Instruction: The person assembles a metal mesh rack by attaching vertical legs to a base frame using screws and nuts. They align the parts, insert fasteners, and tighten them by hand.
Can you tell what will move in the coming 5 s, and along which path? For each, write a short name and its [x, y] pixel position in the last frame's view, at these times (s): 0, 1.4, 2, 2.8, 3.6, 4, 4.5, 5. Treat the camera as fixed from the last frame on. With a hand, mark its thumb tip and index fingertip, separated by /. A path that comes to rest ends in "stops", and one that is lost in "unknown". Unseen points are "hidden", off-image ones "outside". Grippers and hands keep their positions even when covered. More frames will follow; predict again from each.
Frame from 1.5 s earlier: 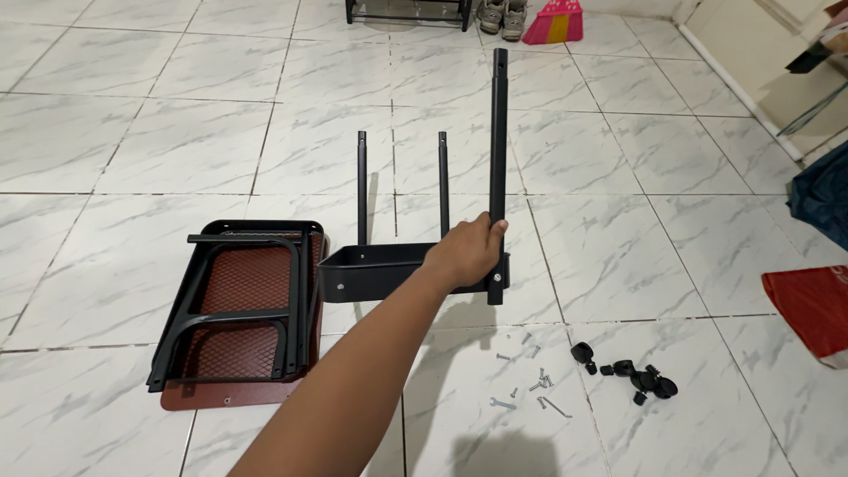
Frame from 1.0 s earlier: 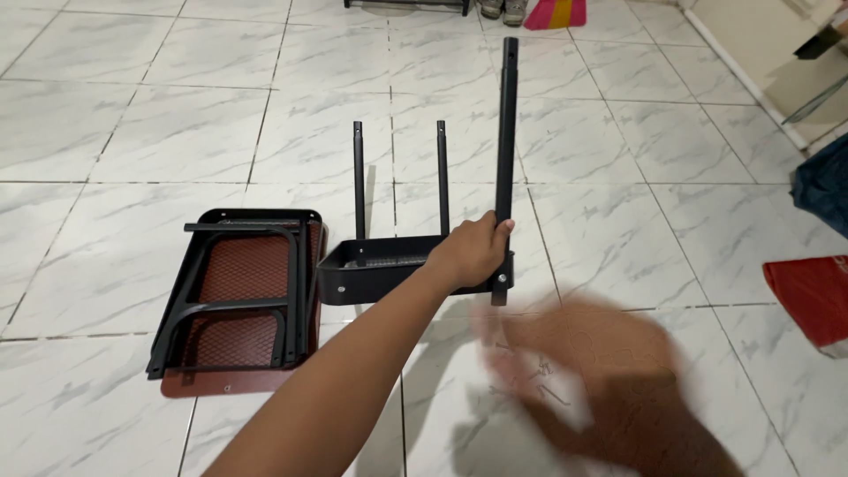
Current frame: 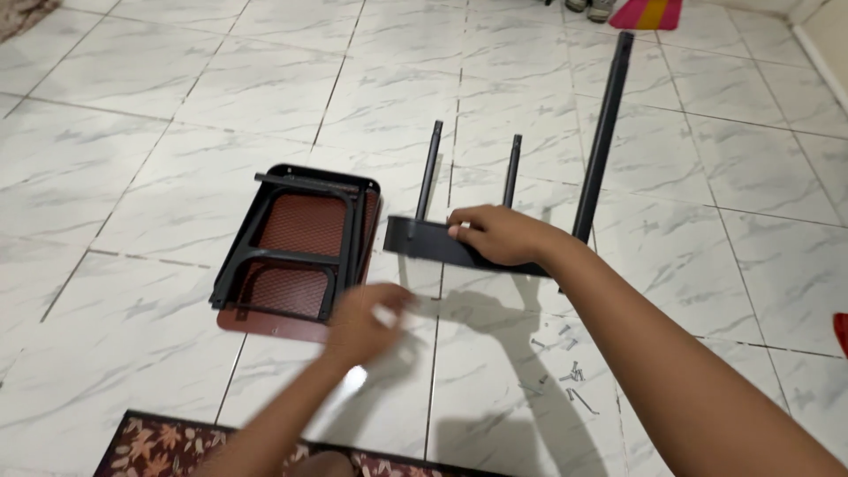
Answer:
black metal basket frame with legs: [470, 248] [491, 205] [498, 234] [516, 249] [516, 215] [507, 205] [513, 207] [518, 204]
black metal tube leg: [356, 241] [316, 51] [403, 102] [437, 127] [442, 111] [436, 97] [437, 85] [442, 88]
left hand: [402, 317]/[410, 303] [395, 206]/[380, 202] [417, 228]/[409, 217] [430, 249]/[417, 229] [448, 238]/[462, 177] [442, 235]/[460, 171] stops
right hand: [451, 231]/[451, 235] [455, 202]/[456, 208] [464, 220]/[464, 222] [434, 233]/[488, 261] [440, 208]/[484, 227] [476, 190]/[497, 180] [626, 365]/[618, 371] [559, 378]/[564, 378]

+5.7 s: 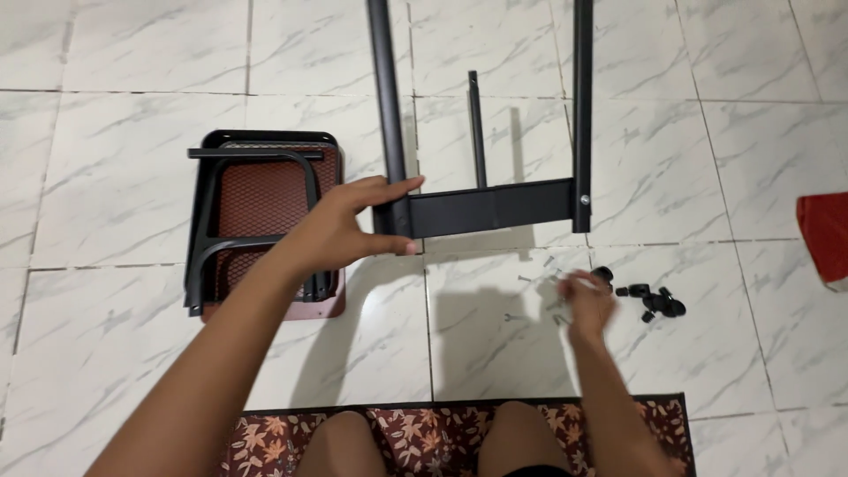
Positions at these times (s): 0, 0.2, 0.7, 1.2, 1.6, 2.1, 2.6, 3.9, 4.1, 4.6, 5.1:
black metal basket frame with legs: [486, 208] [484, 209] [495, 207] [508, 204] [479, 204] [485, 199] [489, 202] [494, 203] [498, 203] stops
black metal tube leg: [388, 106] [387, 105] [374, 95] [374, 95] [381, 94] [393, 92] [394, 87] [378, 97] [377, 99] [378, 100] [387, 99]
small silver nut: hidden hidden hidden hidden hidden [537, 263] [508, 281] hidden hidden hidden hidden
left hand: [416, 257]/[425, 179] [416, 255]/[424, 178] [410, 251]/[419, 175] [413, 253]/[422, 175] [415, 251]/[424, 170] [415, 255]/[429, 183] [419, 256]/[429, 188] [420, 253]/[417, 157] [414, 251]/[400, 176] [396, 206]/[399, 196] [399, 205]/[394, 192]
right hand: [570, 276]/[575, 270] [587, 259]/[591, 250] [411, 217]/[410, 218] [406, 200]/[431, 210] [523, 275]/[523, 282] [530, 261]/[533, 258] [514, 276]/[511, 271] [411, 210]/[409, 204] [409, 207]/[409, 201] stops

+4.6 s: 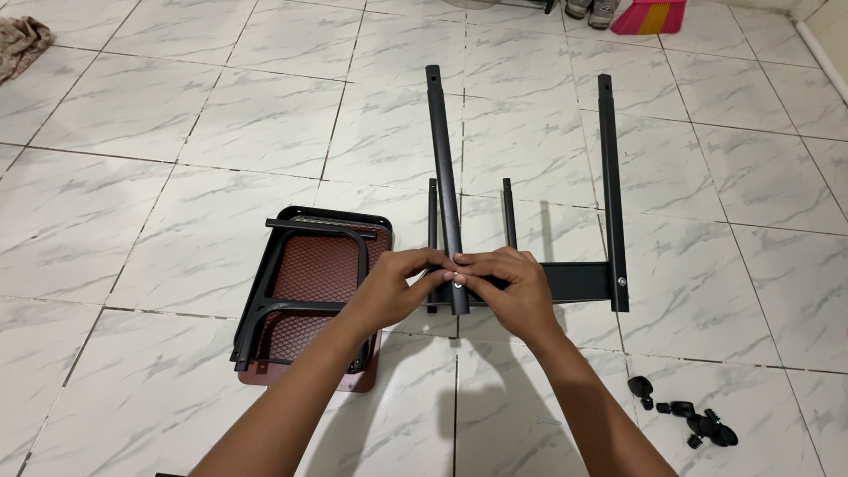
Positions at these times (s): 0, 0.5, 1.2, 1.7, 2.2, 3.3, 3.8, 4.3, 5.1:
small silver nut: hidden hidden [441, 251] hidden hidden hidden hidden [470, 255] hidden
left hand: [450, 276]/[453, 268] [454, 275]/[450, 263] [436, 255]/[438, 256] [449, 259]/[453, 265] [456, 277]/[463, 279] [466, 276]/[469, 284] [469, 262]/[490, 278] [455, 264]/[492, 273] [442, 247]/[435, 263]

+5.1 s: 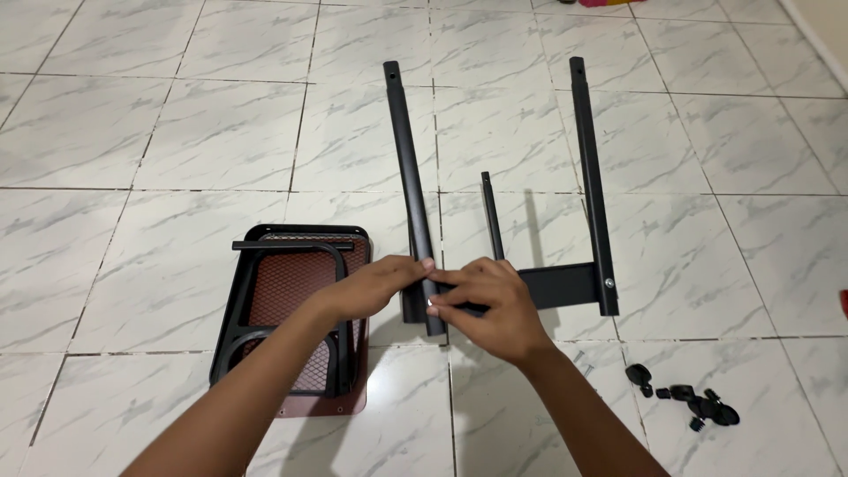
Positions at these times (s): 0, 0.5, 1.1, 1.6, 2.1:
black metal basket frame with legs: [523, 289] [519, 292] [522, 297] [501, 292] [510, 292]
left hand: [418, 267]/[415, 281] [422, 274]/[419, 294] [441, 308]/[445, 293] [424, 303]/[420, 291] [436, 306]/[433, 291]
right hand: [434, 313]/[439, 305] [441, 348]/[436, 317] [441, 351]/[438, 327] [612, 401]/[613, 398] [617, 438]/[617, 439]

